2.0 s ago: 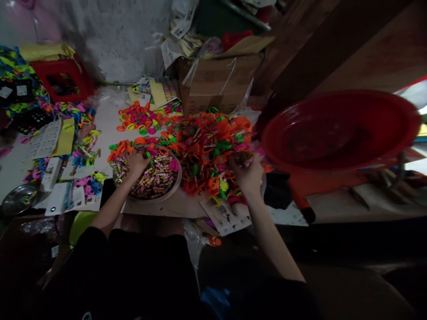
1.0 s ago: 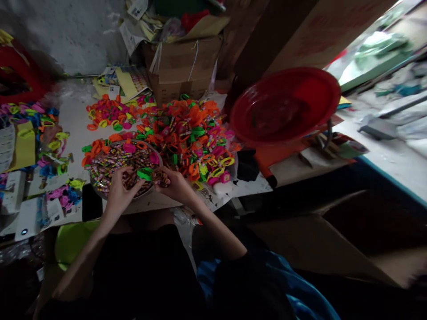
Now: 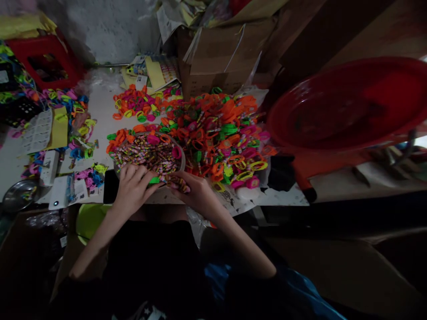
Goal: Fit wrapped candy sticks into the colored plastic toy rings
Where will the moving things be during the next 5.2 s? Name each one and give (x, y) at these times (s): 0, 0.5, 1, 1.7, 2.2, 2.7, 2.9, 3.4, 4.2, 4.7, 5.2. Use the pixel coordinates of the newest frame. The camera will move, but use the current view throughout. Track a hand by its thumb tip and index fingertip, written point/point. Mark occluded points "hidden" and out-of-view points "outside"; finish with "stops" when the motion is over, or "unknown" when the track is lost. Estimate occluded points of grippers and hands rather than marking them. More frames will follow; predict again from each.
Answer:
green plastic toy ring: (154, 180) (156, 182) (172, 182) (190, 181) hidden hidden hidden hidden hidden hidden hidden
pink plastic toy ring: (176, 153) (176, 153) (176, 153) (176, 153) (176, 155) (180, 165) (177, 172) (173, 177) (169, 191) hidden hidden
bunch of wrapped candy sticks: (179, 184) (179, 186) (172, 193) (211, 183) (236, 171) (208, 174) (203, 179) (191, 184) (185, 197) (223, 160) (209, 162)
left hand: (159, 184)/(156, 178) (157, 183)/(159, 178) (154, 185)/(159, 182) (171, 185)/(172, 179) (176, 158)/(181, 152) (186, 170)/(181, 165) (185, 178)/(180, 172) (177, 180)/(175, 174) (171, 193)/(172, 190) (147, 162)/(148, 160) (135, 137)/(131, 138)
right hand: (172, 187)/(166, 179) (172, 187)/(166, 180) (178, 194)/(160, 187) (209, 189)/(210, 189) (227, 171)/(230, 167) (200, 177)/(199, 170) (194, 181)/(191, 172) (192, 185)/(179, 175) (185, 198)/(175, 196) (213, 161)/(211, 161) (198, 164)/(198, 159)

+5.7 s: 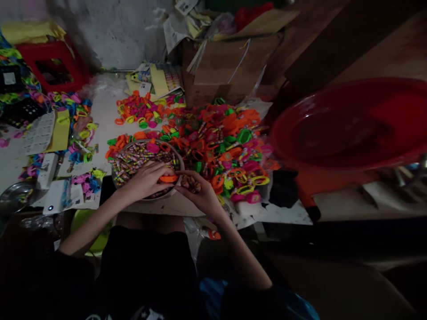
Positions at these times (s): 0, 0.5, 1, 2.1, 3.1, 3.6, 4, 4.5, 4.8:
orange plastic toy ring: (168, 179) (160, 196) (150, 203) (154, 207) (149, 206) (149, 207) (152, 209) (155, 206) (191, 174)
bunch of wrapped candy sticks: (190, 183) (186, 200) (170, 208) (168, 217) (168, 217) (172, 214) (174, 217) (174, 210) (218, 182)
left hand: (172, 185)/(170, 177) (163, 201)/(160, 190) (157, 206)/(153, 199) (156, 210)/(156, 205) (153, 210)/(154, 203) (156, 211)/(157, 206) (156, 213)/(157, 209) (162, 210)/(161, 208) (146, 155)/(148, 151)
right hand: (176, 187)/(176, 174) (171, 206)/(174, 198) (162, 211)/(160, 198) (173, 215)/(163, 209) (169, 213)/(156, 203) (168, 213)/(159, 203) (170, 215)/(162, 207) (171, 212)/(164, 207) (208, 180)/(202, 178)

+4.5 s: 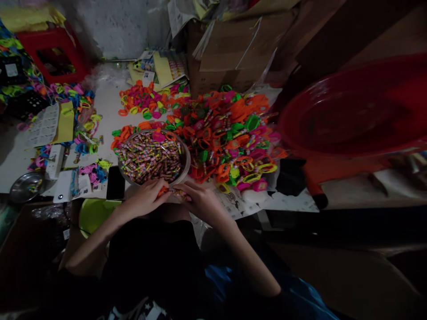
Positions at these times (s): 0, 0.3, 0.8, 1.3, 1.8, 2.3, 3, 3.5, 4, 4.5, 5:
orange plastic toy ring: (163, 191) (199, 159) hidden hidden hidden hidden hidden hidden hidden hidden hidden
pink plastic toy ring: (158, 138) (158, 138) (157, 137) (166, 168) (167, 181) (167, 188) (164, 186) (165, 191) (165, 193) (192, 181) hidden
bunch of wrapped candy sticks: (182, 195) (226, 166) (220, 167) (190, 177) (191, 192) (186, 196) (186, 196) (188, 198) (188, 199) (215, 183) (225, 160)
left hand: (170, 194)/(169, 193) (152, 142)/(153, 139) (156, 138)/(153, 137) (171, 171)/(169, 165) (175, 188)/(174, 172) (171, 191)/(170, 186) (169, 192)/(171, 182) (173, 193)/(171, 190) (171, 193)/(169, 192) (160, 148)/(158, 146) (162, 134)/(159, 134)
right hand: (179, 196)/(172, 192) (216, 164)/(210, 163) (208, 168)/(214, 169) (183, 178)/(182, 174) (191, 188)/(178, 181) (186, 190)/(174, 185) (187, 195)/(171, 186) (186, 197)/(178, 193) (184, 197)/(176, 191) (209, 183)/(203, 185) (216, 161)/(215, 162)

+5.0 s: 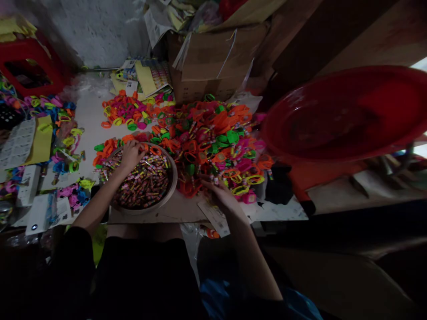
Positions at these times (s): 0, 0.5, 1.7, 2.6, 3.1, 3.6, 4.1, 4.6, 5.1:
orange plastic toy ring: hidden (156, 150) (153, 209) (146, 213) (143, 225) (142, 227) (139, 223) (147, 224) (150, 230)
orange plastic toy ring: hidden hidden (138, 214) (134, 216) (135, 223) hidden hidden hidden hidden
bunch of wrapped candy sticks: (211, 180) (199, 188) (179, 215) (162, 223) (166, 227) (163, 235) (160, 234) (162, 228) (165, 232)
left hand: (146, 151)/(143, 150) (160, 154)/(156, 152) (144, 226)/(143, 225) (147, 224)/(146, 216) (149, 233)/(141, 225) (145, 231)/(140, 227) (143, 233)/(142, 231) (149, 232)/(149, 226) (156, 241)/(151, 230)
right hand: (202, 182)/(201, 180) (192, 186)/(199, 192) (158, 221)/(162, 213) (147, 235)/(152, 216) (154, 236)/(157, 221) (155, 240)/(149, 229) (159, 236)/(150, 229) (159, 234)/(156, 230) (160, 238)/(172, 242)

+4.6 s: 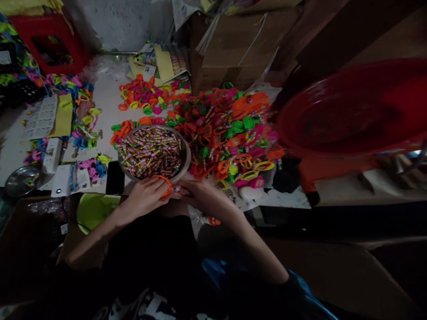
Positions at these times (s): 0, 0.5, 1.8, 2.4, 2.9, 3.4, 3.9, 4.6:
orange plastic toy ring: (166, 187) (168, 193) (192, 167) hidden hidden hidden hidden hidden
orange plastic toy ring: hidden hidden (152, 184) (152, 177) (156, 186) (156, 184) (158, 187) (157, 191)
left hand: (168, 193)/(168, 188) (172, 203)/(168, 195) (162, 191)/(155, 191) (160, 180)/(153, 176) (164, 186)/(159, 183) (160, 185)/(159, 181) (166, 192)/(162, 184) (163, 195)/(160, 189)
right hand: (177, 194)/(174, 192) (178, 199)/(188, 202) (206, 176)/(206, 177) (185, 179)/(182, 175) (172, 189)/(168, 181) (174, 192)/(166, 186) (173, 194)/(167, 186) (172, 198)/(168, 190)

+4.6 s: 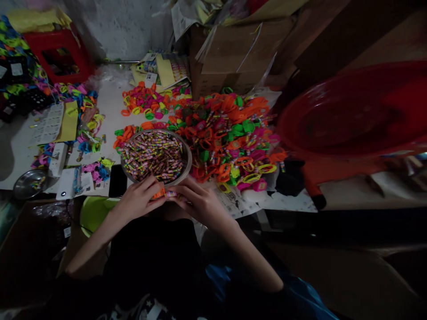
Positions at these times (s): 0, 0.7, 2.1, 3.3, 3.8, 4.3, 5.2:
handful of colored toy rings: (127, 133) (127, 133) (132, 132) (131, 130) (127, 129) (144, 121) (166, 144)
left hand: (165, 197)/(162, 191) (166, 197)/(165, 194) (127, 155)/(123, 136) (125, 128)/(127, 128) (120, 124)/(125, 123) (140, 117)/(144, 119) (124, 133)/(123, 129)
right hand: (173, 199)/(169, 192) (173, 198)/(169, 192) (148, 124)/(145, 123) (131, 124)/(132, 124) unknown

